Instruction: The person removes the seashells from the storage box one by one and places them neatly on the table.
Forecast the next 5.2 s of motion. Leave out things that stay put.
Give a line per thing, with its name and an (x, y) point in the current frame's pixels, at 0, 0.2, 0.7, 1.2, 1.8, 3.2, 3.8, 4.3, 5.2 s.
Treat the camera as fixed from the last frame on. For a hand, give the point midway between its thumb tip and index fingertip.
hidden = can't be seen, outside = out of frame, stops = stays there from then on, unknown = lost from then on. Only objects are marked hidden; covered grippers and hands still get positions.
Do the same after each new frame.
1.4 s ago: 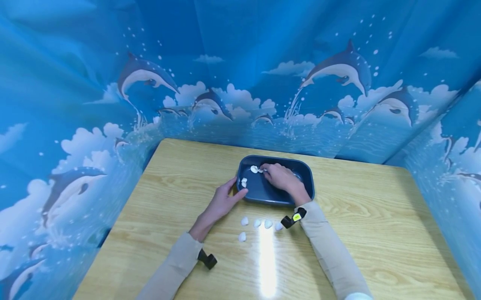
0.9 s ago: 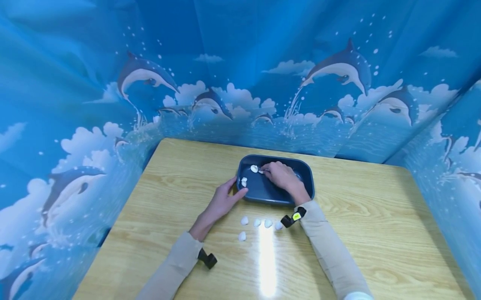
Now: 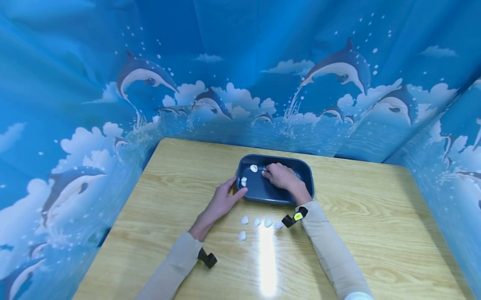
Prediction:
small white seashell: (264, 173) (265, 174) (266, 174) (265, 174) (268, 178) (271, 187) (271, 188) (272, 187) (271, 198)
right hand: (265, 178) (268, 178) (270, 179) (264, 174) (266, 178) (270, 188) (270, 189) (271, 189) (272, 201)

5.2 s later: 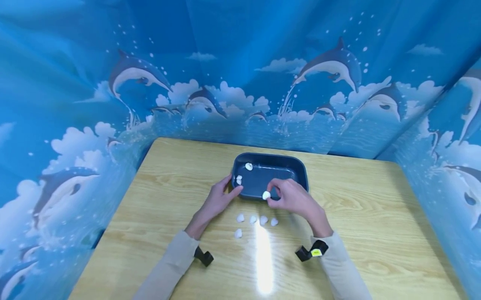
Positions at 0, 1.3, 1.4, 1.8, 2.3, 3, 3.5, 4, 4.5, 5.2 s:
small white seashell: (266, 195) (252, 230) stops
right hand: (267, 198) (253, 232) (253, 232) (253, 234) (253, 233) (254, 216) (263, 189) (258, 183) (254, 172) (250, 169)

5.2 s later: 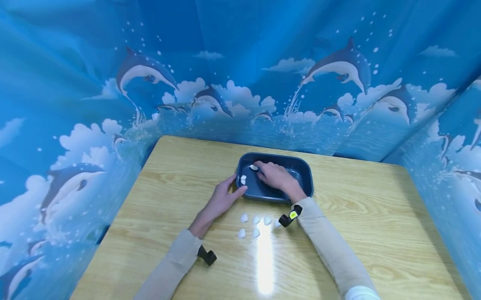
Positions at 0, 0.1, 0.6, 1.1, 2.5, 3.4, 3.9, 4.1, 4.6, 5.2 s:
small white seashell: (253, 167) (253, 168) (254, 172) (257, 176) (258, 180) (262, 185) (267, 182) (268, 185) (268, 196) (268, 217)
right hand: (255, 170) (254, 170) (253, 174) (260, 178) (257, 181) (262, 186) (267, 184) (267, 187) (268, 198) (268, 218)

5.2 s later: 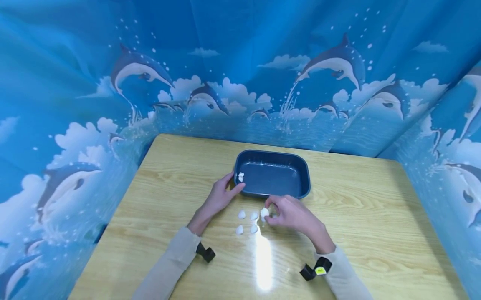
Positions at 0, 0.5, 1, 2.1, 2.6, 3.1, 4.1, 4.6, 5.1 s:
small white seashell: (265, 213) (264, 226) (265, 230) stops
right hand: (265, 214) (264, 228) (265, 231) (261, 204) (258, 178) (254, 179) (242, 176) (240, 179) (240, 184)

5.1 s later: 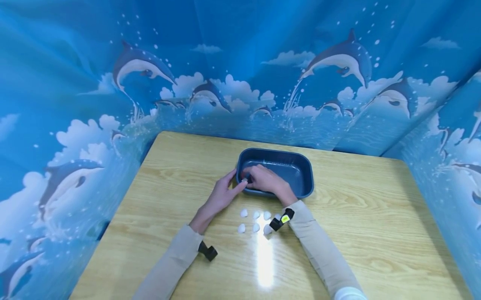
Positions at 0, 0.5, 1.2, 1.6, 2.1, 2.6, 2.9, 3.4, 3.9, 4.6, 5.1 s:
small white seashell: (245, 179) (248, 180) (251, 180) (260, 180) stops
right hand: (242, 182) (250, 183) (250, 180) (259, 180) (260, 182) (259, 181) (261, 176) (262, 179) stops

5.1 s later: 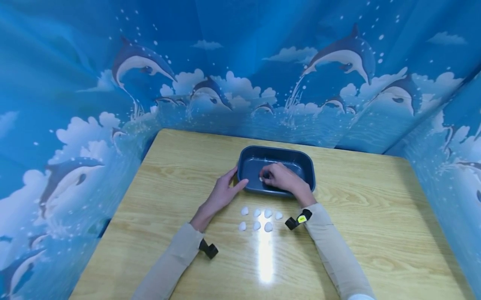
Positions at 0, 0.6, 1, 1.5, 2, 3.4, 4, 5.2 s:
right hand: (260, 180) (259, 179) (257, 179) (258, 180) (258, 180) (266, 178) (273, 185) (261, 184)

